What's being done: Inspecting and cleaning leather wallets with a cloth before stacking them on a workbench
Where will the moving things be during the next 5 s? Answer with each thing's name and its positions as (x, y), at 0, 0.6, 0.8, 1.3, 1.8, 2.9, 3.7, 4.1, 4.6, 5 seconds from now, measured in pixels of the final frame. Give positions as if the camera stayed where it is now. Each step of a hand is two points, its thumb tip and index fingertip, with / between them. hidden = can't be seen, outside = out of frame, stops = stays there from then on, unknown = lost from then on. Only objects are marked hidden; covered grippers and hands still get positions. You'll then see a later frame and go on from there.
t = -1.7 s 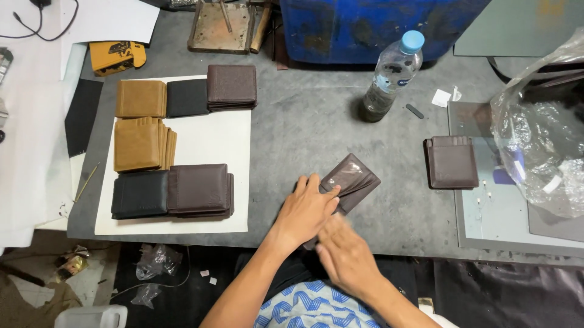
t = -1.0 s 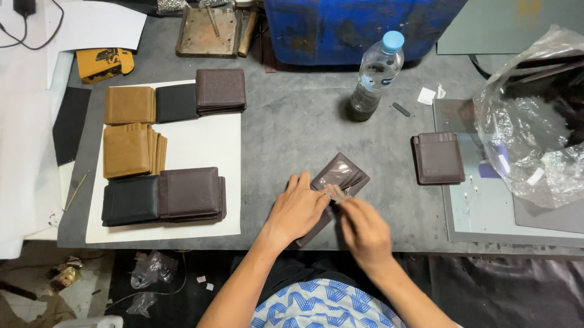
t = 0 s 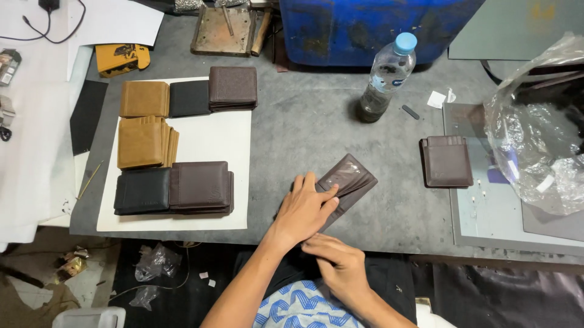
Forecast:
dark brown leather bifold wallet: (338, 194) (337, 202) (326, 198) (312, 208) (328, 233) (313, 218) (279, 206) (273, 230) (223, 207) (207, 181)
small beige cleaning cloth: (354, 219) (354, 254) (355, 251) (348, 261) (361, 253) (324, 252) (303, 258) (289, 257) (271, 255) (262, 243)
left hand: (335, 199)/(337, 187) (329, 193)/(323, 200) (314, 191)/(320, 185) (303, 200)/(291, 180) (296, 227)/(291, 235) (275, 213)/(283, 214) (237, 205)/(255, 188) (223, 237)/(231, 215) (217, 229)/(213, 218) (199, 208)/(159, 192)
right hand: (319, 251)/(304, 247) (350, 220)/(350, 207) (349, 213)/(342, 200) (334, 220)/(329, 202) (359, 214)/(344, 211) (346, 199)/(332, 195) (297, 204)/(293, 194) (278, 210)/(276, 218) (256, 207)/(253, 207) (241, 189)/(242, 186)

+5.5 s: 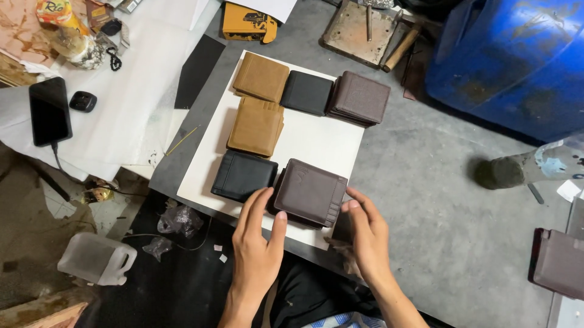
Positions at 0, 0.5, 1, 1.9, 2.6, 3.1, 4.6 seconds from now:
dark brown leather bifold wallet: (559, 263) (559, 263) (559, 263) (559, 263) (511, 275) (425, 242) (418, 258)
small beige cleaning cloth: (346, 257) (360, 271) (376, 286) outside outside (484, 305) (466, 240)
left hand: (279, 214)/(271, 190) (275, 210)/(270, 187) (338, 266)/(345, 249) (500, 308)/(507, 283) (514, 282)/(518, 258) (390, 221)/(429, 213) (395, 231)/(447, 231)
right hand: (354, 202)/(344, 190) (341, 205)/(324, 180) (425, 248)/(402, 232) (572, 316)/(564, 299) (551, 285)/(539, 270) outside/(428, 280) (477, 289)/(465, 225)

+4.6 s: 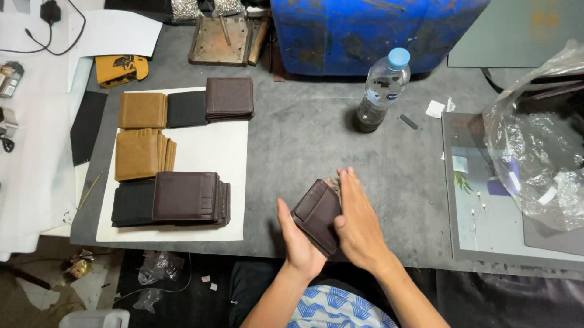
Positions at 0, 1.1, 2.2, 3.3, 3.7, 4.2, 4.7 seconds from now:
dark brown leather bifold wallet: (318, 216) (325, 237) (315, 242) (321, 243) (311, 248) (312, 242) (326, 220)
thin brown leather card holder: hidden (328, 214) (379, 181) stops
small beige cleaning cloth: (334, 184) (363, 213) (329, 206) (362, 202) (314, 198) (364, 209) (354, 237)
left hand: (280, 199)/(333, 183) (304, 201)/(344, 206) (286, 210)/(333, 207) (297, 203)/(343, 213) (288, 208)/(332, 200) (275, 204)/(334, 209) (281, 214)/(296, 189)
right hand: (339, 222)/(342, 172) (338, 207)/(333, 202) (342, 217)/(334, 208) (390, 191)/(374, 194) (325, 224)/(317, 206) (384, 199)/(372, 207) (336, 234)/(348, 220)

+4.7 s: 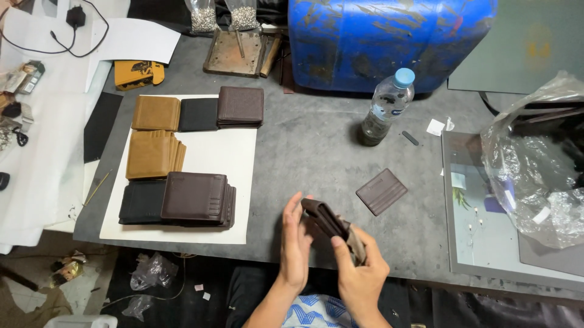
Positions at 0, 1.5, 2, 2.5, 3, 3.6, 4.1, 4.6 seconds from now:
dark brown leather bifold wallet: (328, 227) (332, 230) (311, 241) (319, 264) (313, 243) (313, 235) (322, 235) (332, 246)
small beige cleaning cloth: (356, 244) (364, 232) (328, 210) (316, 231) (333, 205) (354, 236) (366, 256) (364, 231)
left hand: (287, 217)/(301, 195) (298, 208)/(299, 193) (299, 233)/(334, 213) (316, 250)/(339, 240) (282, 216)/(320, 192) (277, 210)/(318, 197) (293, 217)/(311, 201) (333, 266)/(348, 246)
right hand: (338, 240)/(350, 227) (350, 241)/(359, 223) (318, 256)/(317, 214) (327, 237)/(314, 232) (342, 230)/(332, 214) (369, 229)/(349, 222) (378, 235)/(375, 234) (383, 215)/(366, 207)

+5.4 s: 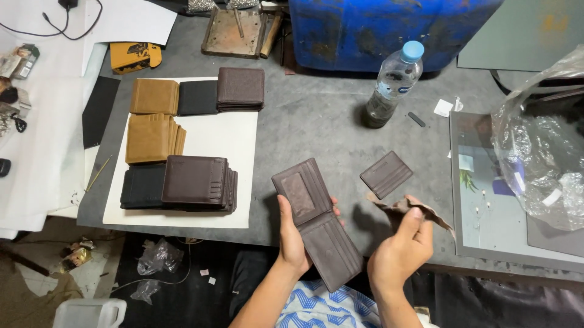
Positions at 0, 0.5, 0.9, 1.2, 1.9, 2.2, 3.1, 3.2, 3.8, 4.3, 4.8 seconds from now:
dark brown leather bifold wallet: (318, 221) (301, 205) (291, 197) (281, 200) (311, 226) (309, 228) (314, 227) (317, 237) (312, 244) (295, 213) (309, 228)
small beige cleaning cloth: (408, 212) (328, 204) (306, 216) (316, 235) (319, 186) (311, 191) (349, 212) (355, 205) (351, 203) (329, 303) (335, 274)
left hand: (277, 195)/(334, 202) (272, 195)/(318, 190) (252, 195)/(310, 182) (244, 193)/(292, 176) (286, 198)/(330, 185) (278, 200)/(336, 193) (290, 198)/(306, 194) (303, 202)/(296, 180) (308, 200)/(311, 179) (276, 180)/(271, 160) (296, 192)/(271, 164)
right hand: (418, 212)/(409, 199) (297, 260)/(315, 208) (278, 280)/(294, 218) (311, 272)/(308, 247) (299, 242)/(305, 193) (297, 254)/(295, 208) (359, 215)/(361, 204) (368, 209)/(368, 195) (355, 207)/(347, 202) (337, 290)/(327, 305) (332, 229)/(321, 229)

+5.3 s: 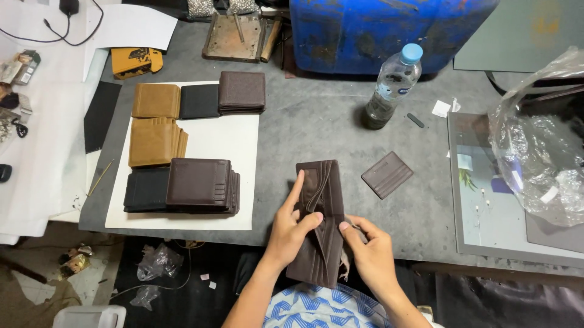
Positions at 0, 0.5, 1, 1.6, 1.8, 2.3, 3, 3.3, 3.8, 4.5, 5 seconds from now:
dark brown leather bifold wallet: (318, 223) (317, 237) (303, 216) (303, 219) (312, 228) (294, 205) (333, 201) (349, 215) (326, 229) (309, 217) (307, 223)
small beige cleaning cloth: (344, 265) (338, 223) (321, 232) (365, 228) (355, 204) (310, 253) (344, 271) (352, 271) (348, 269) (304, 223) hidden
left hand: (320, 213)/(303, 171) (318, 227)/(320, 185) (300, 214)/(299, 168) (299, 201)/(267, 170) (314, 207)/(308, 195) (281, 188)/(284, 184) (305, 206)/(296, 190) (321, 232)/(328, 225) (297, 209)/(311, 207) (281, 214)/(298, 197) (276, 223)/(292, 186)
right hand: (344, 225)/(335, 221) (338, 253)/(321, 231) (327, 275)/(313, 263) (368, 230)/(366, 223) (362, 228)/(352, 214) (322, 291)/(308, 282) (363, 227)/(340, 228) (365, 228)/(352, 226) (346, 232)/(332, 225) (292, 285)/(294, 237) (407, 188)/(406, 183)

